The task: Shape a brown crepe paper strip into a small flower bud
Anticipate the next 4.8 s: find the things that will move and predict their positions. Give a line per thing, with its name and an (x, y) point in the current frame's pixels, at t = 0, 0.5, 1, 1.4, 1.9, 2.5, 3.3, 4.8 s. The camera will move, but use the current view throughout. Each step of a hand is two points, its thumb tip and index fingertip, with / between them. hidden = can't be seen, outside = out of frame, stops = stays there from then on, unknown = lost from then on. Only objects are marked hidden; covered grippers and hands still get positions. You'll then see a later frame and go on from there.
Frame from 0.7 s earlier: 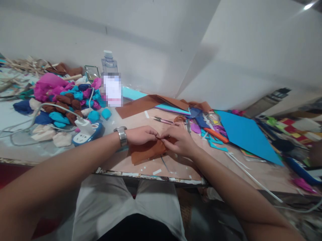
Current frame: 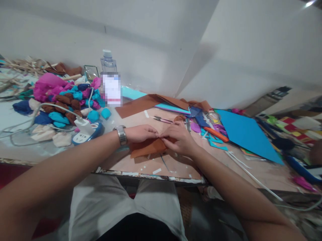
brown crepe paper strip: (149, 149) (150, 147) (156, 144) (160, 144) (160, 144) (158, 145) (158, 146) (151, 148)
left hand: (162, 136)/(157, 143) (162, 136)/(156, 141) (162, 134)/(159, 138) (163, 134)/(159, 137) (162, 132)/(160, 136) (162, 134)/(160, 138) (160, 137)/(159, 139) (161, 141)/(150, 142)

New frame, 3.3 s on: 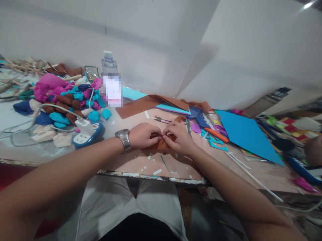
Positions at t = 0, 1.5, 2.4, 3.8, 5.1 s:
brown crepe paper strip: (158, 147) (151, 149) (153, 150) (152, 149) (152, 147)
left hand: (160, 138)/(160, 140) (161, 142)/(150, 142) (162, 139)/(154, 144) (163, 138)/(154, 142) (162, 137)/(156, 141)

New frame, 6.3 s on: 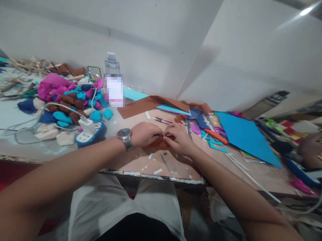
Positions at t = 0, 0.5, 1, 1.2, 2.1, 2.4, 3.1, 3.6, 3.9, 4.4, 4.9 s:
brown crepe paper strip: (158, 144) (159, 145) (158, 146) (156, 147) (159, 139) (159, 135) (156, 145) (156, 149) (156, 147) (156, 147) (155, 145)
left hand: (159, 135)/(160, 138) (160, 137)/(161, 139) (161, 137)/(159, 139) (162, 137)/(157, 140) (159, 129)/(150, 136) (153, 121)/(150, 128) (162, 139)/(153, 143) (161, 143)/(153, 146) (160, 143)/(152, 146) (159, 141)/(160, 144) (163, 137)/(157, 144)
right hand: (164, 137)/(163, 138) (165, 137)/(165, 139) (164, 137)/(165, 139) (165, 137)/(166, 139) (170, 134)/(170, 135) (171, 133)/(171, 135) (163, 138)/(163, 138) (162, 140)/(161, 141) stops

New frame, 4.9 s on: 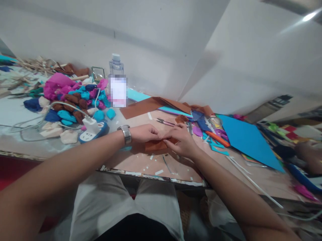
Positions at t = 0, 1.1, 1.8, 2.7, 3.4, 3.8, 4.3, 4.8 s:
brown crepe paper strip: (156, 146) (159, 143) (163, 141) (163, 142) (162, 143) stops
left hand: (166, 138)/(159, 145) (167, 136)/(158, 143) (164, 134)/(160, 138) stops

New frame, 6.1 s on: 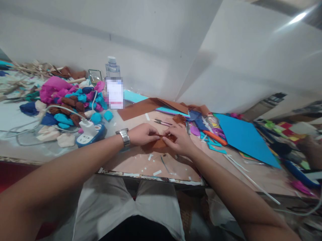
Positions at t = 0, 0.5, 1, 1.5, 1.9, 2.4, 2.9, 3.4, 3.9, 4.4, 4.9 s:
left hand: (162, 138)/(154, 142) (162, 139)/(157, 143) (164, 136)/(156, 143) (163, 136)/(156, 142) (163, 135)/(160, 139) (163, 135)/(161, 137) stops

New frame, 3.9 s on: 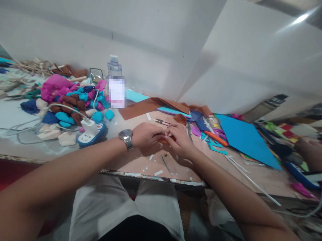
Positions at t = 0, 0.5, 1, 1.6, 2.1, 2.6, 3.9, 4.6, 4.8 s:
left hand: (165, 136)/(164, 138) (164, 135)/(164, 136) (164, 136)/(164, 137) (164, 135)/(162, 140) (165, 132)/(160, 139) (164, 130)/(158, 137) (166, 135)/(165, 141) stops

